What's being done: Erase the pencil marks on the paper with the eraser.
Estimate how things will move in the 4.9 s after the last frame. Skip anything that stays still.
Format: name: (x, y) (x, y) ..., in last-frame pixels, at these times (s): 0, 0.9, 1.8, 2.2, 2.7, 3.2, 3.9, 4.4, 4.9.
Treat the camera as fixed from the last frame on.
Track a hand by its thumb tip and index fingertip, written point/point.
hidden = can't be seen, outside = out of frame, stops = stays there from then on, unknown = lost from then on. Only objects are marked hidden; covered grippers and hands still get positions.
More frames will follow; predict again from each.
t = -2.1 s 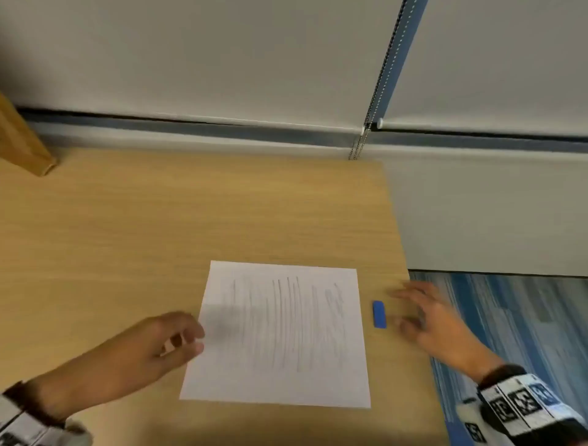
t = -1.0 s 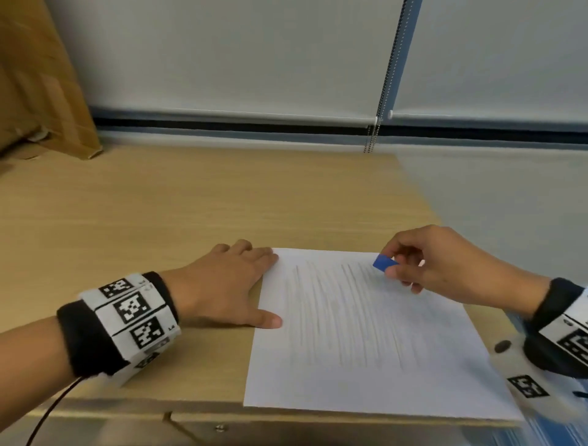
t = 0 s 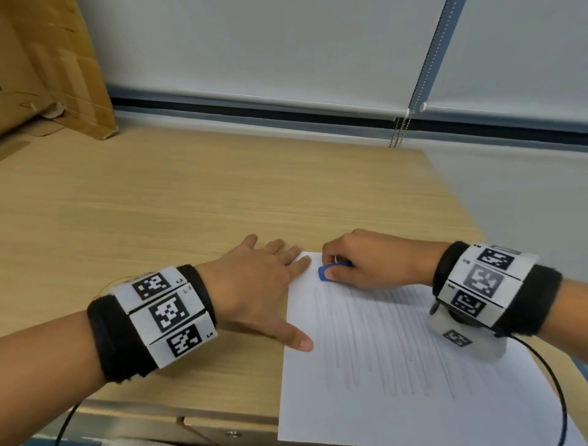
blue eraser: (327, 272) (326, 280) (326, 273) (319, 297) (314, 275) (319, 324) (319, 313) (316, 300) (324, 361)
left hand: (312, 344)/(310, 252) (309, 349)/(312, 250) (302, 357)/(312, 250) (302, 357)/(311, 251) (300, 357)/(310, 250) (300, 357)/(310, 253) stops
right hand: (322, 272)/(333, 276) (322, 278)/(338, 284) (321, 270)/(350, 274) (315, 293)/(344, 294) (307, 273)/(341, 275) (313, 316)/(347, 313) (313, 305)/(347, 305) (310, 295)/(348, 298) (315, 351)/(356, 345)

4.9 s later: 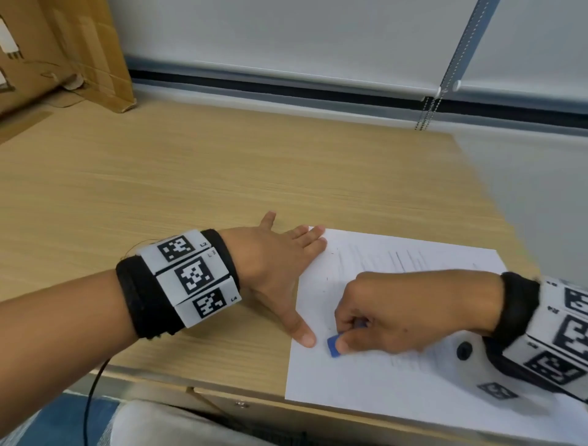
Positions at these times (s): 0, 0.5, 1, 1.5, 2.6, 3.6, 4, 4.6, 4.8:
blue eraser: (334, 346) (338, 338) (331, 276) (334, 265) (336, 245) (341, 241) (342, 272) (333, 241) (339, 265)
right hand: (326, 335)/(369, 332) (332, 332)/(368, 338) (323, 270)/(361, 274) (327, 262)/(364, 268) (330, 241)/(363, 252) (336, 239)/(367, 247) (339, 267)/(372, 271) (330, 239)/(359, 248) (334, 258)/(368, 260)

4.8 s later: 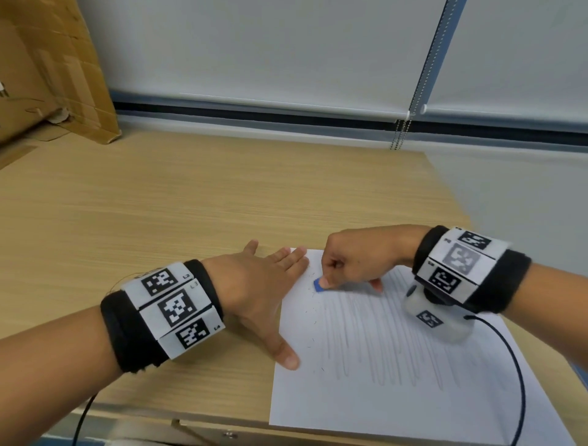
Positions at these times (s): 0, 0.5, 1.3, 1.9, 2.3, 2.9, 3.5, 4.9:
blue eraser: (320, 285) (325, 280) (319, 297) (318, 343) (322, 342) (325, 334) (332, 330) (331, 299)
right hand: (315, 279)/(347, 279) (321, 276)/(352, 276) (316, 293)/(352, 293) (315, 333)/(356, 326) (317, 337)/(362, 332) (320, 328)/(365, 325) (327, 321)/(367, 318) (326, 290)/(360, 290)

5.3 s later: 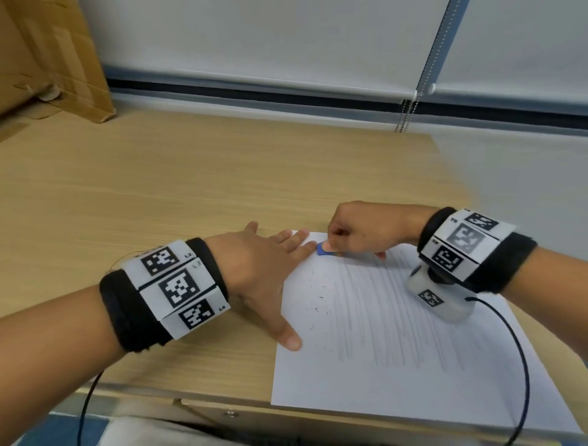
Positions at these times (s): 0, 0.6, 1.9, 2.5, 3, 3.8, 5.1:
blue eraser: (322, 248) (327, 298) (322, 323) (339, 326) (336, 327) (336, 300) (329, 301)
right hand: (319, 246)/(351, 253) (324, 294)/(359, 295) (316, 316)/(362, 317) (336, 321)/(382, 322) (334, 315)/(380, 316) (333, 292)/(367, 298) (326, 300)/(368, 301)

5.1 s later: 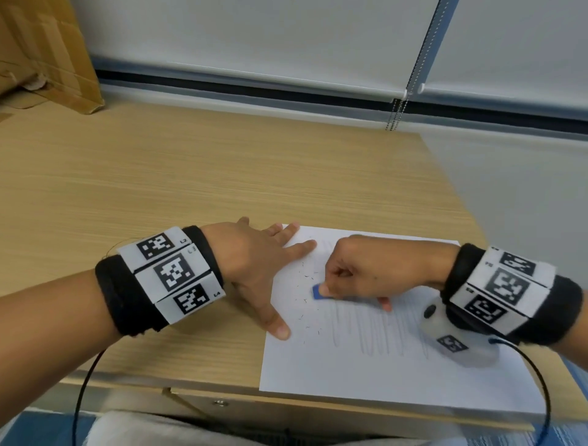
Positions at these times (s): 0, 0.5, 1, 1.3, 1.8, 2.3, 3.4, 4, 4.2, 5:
blue eraser: (318, 292) (327, 346) (330, 297) (331, 293) (334, 320) (340, 349) (332, 270) (330, 253) (330, 257) (338, 301)
right hand: (315, 290)/(356, 291) (327, 327)/(367, 325) (327, 293)/(371, 297) (327, 291)/(374, 292) (331, 312)/(375, 312) (339, 334)/(381, 334) (327, 264)/(360, 265) (326, 253)/(358, 259) (326, 255)/(361, 262) (335, 296)/(376, 299)

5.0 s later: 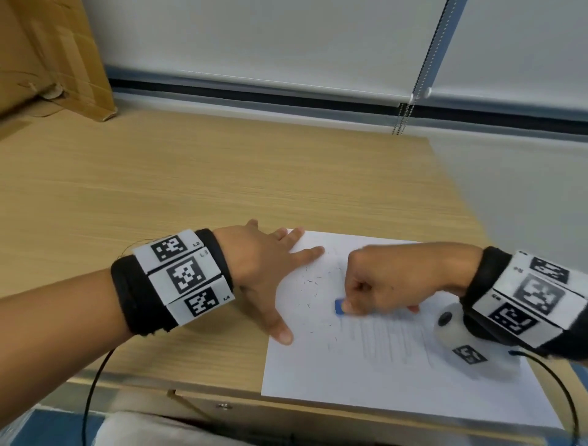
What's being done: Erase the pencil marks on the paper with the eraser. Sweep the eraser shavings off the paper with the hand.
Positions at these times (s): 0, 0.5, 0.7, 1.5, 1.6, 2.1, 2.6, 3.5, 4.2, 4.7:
blue eraser: (341, 306) (343, 302) (343, 353) (321, 268) (329, 272) (327, 280) (310, 270) (438, 328) (442, 331) (443, 331)
white paper sheet with pencil marks: (389, 315) (389, 315) (389, 315) (373, 292) (378, 298) (386, 307) stops
left hand: (284, 343)/(320, 245) (283, 342)/(320, 244) (282, 343)/(317, 245) (285, 341)/(317, 242) (283, 338)/(309, 238) (282, 343)/(317, 241) (283, 342)/(307, 231) (297, 338)/(309, 235) (327, 336)/(325, 256) (328, 309)/(320, 241)
right hand: (338, 302)/(380, 305) (338, 298)/(386, 300) (336, 338)/(386, 339) (321, 260)/(345, 272) (328, 266)/(356, 277) (322, 269)/(356, 280) (306, 263)/(342, 272) (427, 327)/(425, 337) (439, 331)/(427, 334) (445, 328)/(426, 333)

